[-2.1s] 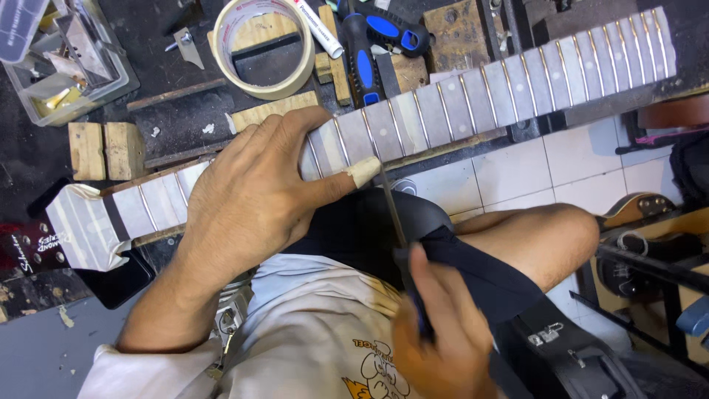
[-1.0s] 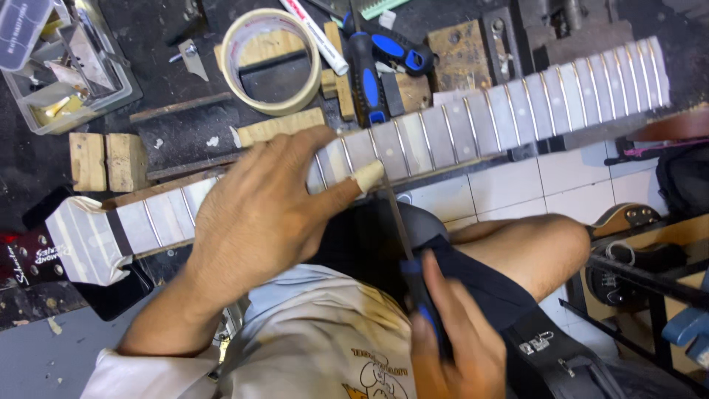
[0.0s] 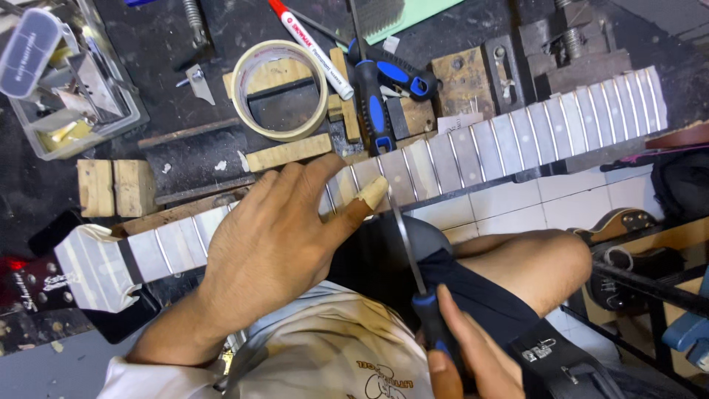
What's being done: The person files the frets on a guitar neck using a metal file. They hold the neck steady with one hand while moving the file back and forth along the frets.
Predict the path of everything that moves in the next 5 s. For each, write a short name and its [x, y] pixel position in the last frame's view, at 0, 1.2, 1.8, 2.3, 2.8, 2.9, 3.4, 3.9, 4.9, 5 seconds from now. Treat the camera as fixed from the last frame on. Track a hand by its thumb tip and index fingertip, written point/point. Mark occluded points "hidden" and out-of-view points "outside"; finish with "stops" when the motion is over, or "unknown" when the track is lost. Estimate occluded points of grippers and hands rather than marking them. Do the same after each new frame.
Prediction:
metal file with black and blue handle: [422, 292] [413, 226] [405, 236] [409, 284] [408, 281] [398, 243] [392, 216] [395, 244] [414, 288] [414, 292]
left hand: [333, 216]/[363, 193] [349, 216]/[356, 208] [333, 222]/[366, 203] [330, 213]/[360, 208] [313, 220]/[373, 201] [316, 219]/[371, 198] [323, 217]/[358, 203] [324, 217]/[360, 205] [316, 220]/[377, 200] [316, 220]/[377, 198]
right hand: [436, 340]/[436, 283] [426, 289]/[434, 231] [420, 297]/[420, 238] [420, 332]/[423, 292] [412, 333]/[418, 288] [403, 304]/[410, 251] [398, 286]/[407, 225] [402, 304]/[412, 251] [423, 335]/[426, 304] [424, 337]/[426, 304]

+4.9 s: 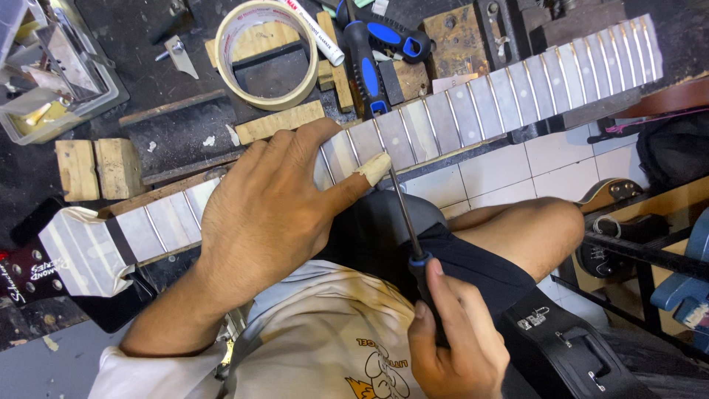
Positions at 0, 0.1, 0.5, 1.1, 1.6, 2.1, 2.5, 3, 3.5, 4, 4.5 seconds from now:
metal file with black and blue handle: [418, 253] [419, 257] [419, 257] [411, 240] [403, 205] [414, 238] [395, 205] [404, 212] [395, 186] [396, 193] [400, 197]
left hand: [315, 190]/[378, 164] [315, 190]/[378, 162] [321, 196]/[370, 166] [336, 184]/[368, 172] [322, 192]/[372, 166] [321, 193]/[372, 171] [333, 188]/[363, 174] [319, 189]/[367, 165] [326, 187]/[367, 165] [331, 186]/[359, 169] [324, 189]/[360, 166]
right hand: [430, 298]/[431, 266] [431, 300]/[431, 266] [429, 299]/[433, 259] [423, 289]/[431, 251] [413, 265]/[420, 216] [426, 288]/[430, 240] [407, 265]/[413, 211] [408, 279]/[412, 220] [409, 258]/[417, 205] [400, 265]/[405, 199] [404, 273]/[409, 209]

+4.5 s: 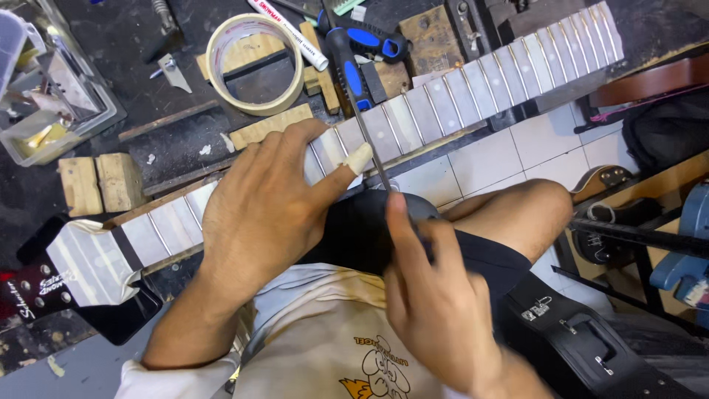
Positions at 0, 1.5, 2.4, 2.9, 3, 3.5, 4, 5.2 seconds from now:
metal file with black and blue handle: [389, 191] [417, 215] [408, 229] [401, 193] [402, 203] [403, 207] [399, 213] [410, 213]
left hand: [316, 187]/[348, 163] [339, 177]/[350, 171] [320, 192]/[357, 169] [333, 191]/[360, 175] [334, 188]/[360, 174] [327, 185]/[369, 170] [323, 190]/[366, 170] [333, 178]/[358, 168]
right hand: [399, 263]/[398, 200] [439, 266]/[439, 210] [427, 281]/[418, 230] [424, 248]/[423, 195] [422, 255]/[421, 203] [418, 266]/[423, 211] [413, 268]/[416, 212] [428, 277]/[434, 222]

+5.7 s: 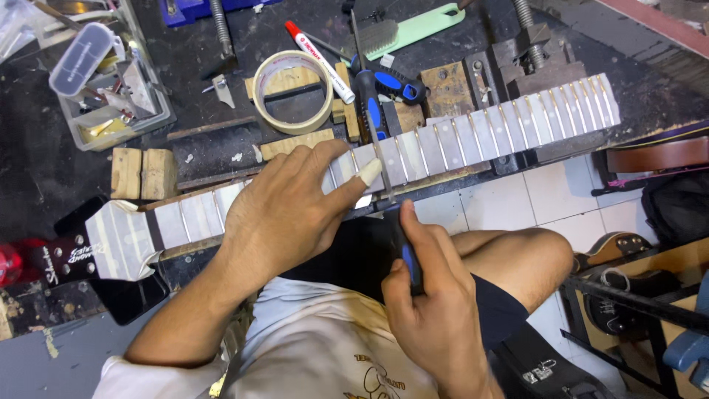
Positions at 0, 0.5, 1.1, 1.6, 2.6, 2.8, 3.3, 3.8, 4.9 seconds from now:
metal file with black and blue handle: [391, 201] [393, 201] [407, 218] [404, 244] [392, 193] [442, 229] [401, 266] [399, 233] [388, 203]
left hand: [339, 202]/[365, 177] [334, 204]/[368, 189] [347, 207]/[363, 197] [330, 208]/[374, 193] [339, 208]/[363, 195] [351, 204]/[351, 202] [338, 202]/[365, 195] stops
right hand: [408, 270]/[410, 212] [404, 265]/[407, 207] [415, 277]/[424, 221] [412, 299]/[418, 245] [408, 253]/[413, 195] [440, 286]/[460, 236] [409, 323]/[411, 276] [407, 292]/[411, 241] [394, 262]/[402, 205]

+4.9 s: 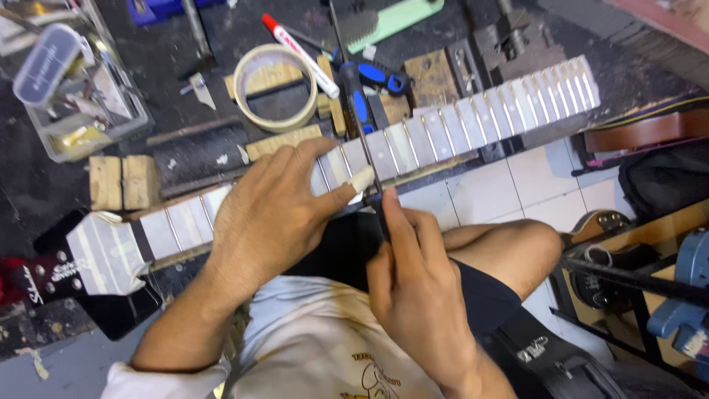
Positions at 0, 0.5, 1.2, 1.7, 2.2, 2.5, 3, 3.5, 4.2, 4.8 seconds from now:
metal file with black and blue handle: [379, 194] [380, 193] [447, 244] [392, 255] [393, 233] [398, 245] [392, 246] [399, 246] [401, 245] [385, 201]
left hand: [326, 197]/[352, 183] [318, 203]/[350, 183] [340, 194]/[314, 205] [343, 200]/[350, 192] [327, 202]/[354, 188] [319, 202]/[354, 183] [330, 196]/[350, 194] [320, 200]/[354, 188] [317, 194]/[360, 177] [328, 198]/[359, 182]
right hand: [389, 252]/[393, 195] [388, 267]/[383, 206] [441, 290]/[465, 252] [404, 303]/[403, 265] [402, 283]/[409, 242] [406, 287]/[408, 246] [403, 293]/[405, 251] [407, 291]/[409, 248] [406, 297]/[406, 244] [400, 260]/[403, 211]

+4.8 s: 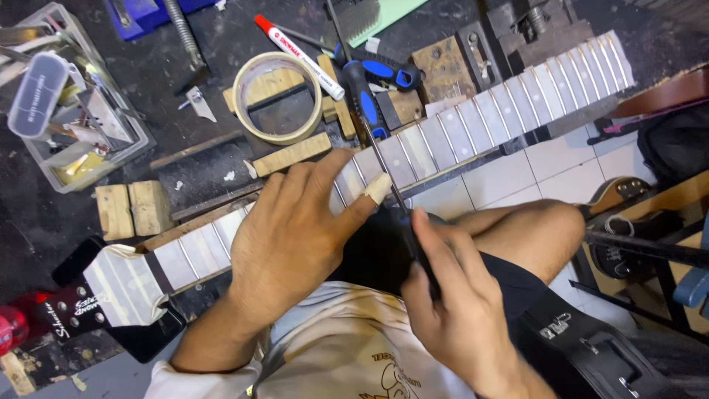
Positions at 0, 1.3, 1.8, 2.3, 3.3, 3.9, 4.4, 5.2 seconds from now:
metal file with black and blue handle: [403, 211] [406, 223] [417, 245] [439, 246] [431, 256] [423, 247] [407, 199] [428, 260]
left hand: [341, 212]/[374, 193] [340, 212]/[378, 178] [338, 211]/[375, 188] [346, 211]/[381, 198] [340, 208]/[386, 194] [359, 206]/[373, 199] [353, 205]/[377, 193] [348, 204]/[390, 186]
right hand: [423, 271]/[424, 223] [429, 291]/[409, 232] [421, 301]/[422, 238] [467, 291]/[458, 242] [457, 304]/[448, 249] [443, 291]/[438, 242] [430, 254]/[425, 201] [443, 300]/[437, 260]

